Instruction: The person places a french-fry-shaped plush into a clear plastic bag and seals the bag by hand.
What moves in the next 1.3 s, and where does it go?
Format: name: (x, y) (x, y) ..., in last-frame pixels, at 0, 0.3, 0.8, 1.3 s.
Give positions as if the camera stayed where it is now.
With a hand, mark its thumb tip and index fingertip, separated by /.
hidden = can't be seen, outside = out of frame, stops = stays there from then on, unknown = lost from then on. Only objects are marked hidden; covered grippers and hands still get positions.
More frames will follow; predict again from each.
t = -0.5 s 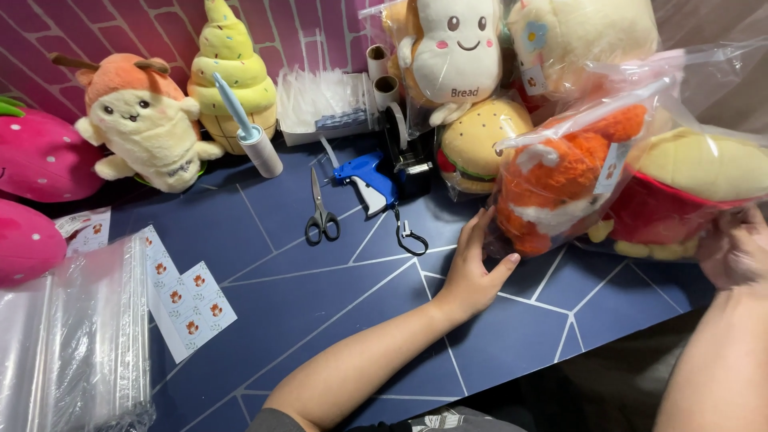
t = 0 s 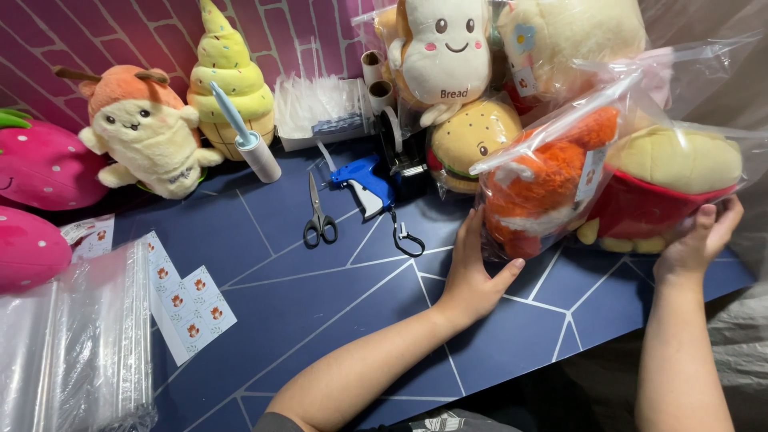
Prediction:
french-fry plush in clear bag: (662, 187) (659, 182) (664, 183) (635, 187)
left hand: (519, 262)/(480, 208) (521, 261)/(484, 207) (510, 265)/(475, 209) (402, 294)/(383, 255)
right hand: (709, 213)/(720, 186) (683, 204)/(714, 171) (728, 219)/(716, 181) (612, 272)/(607, 263)

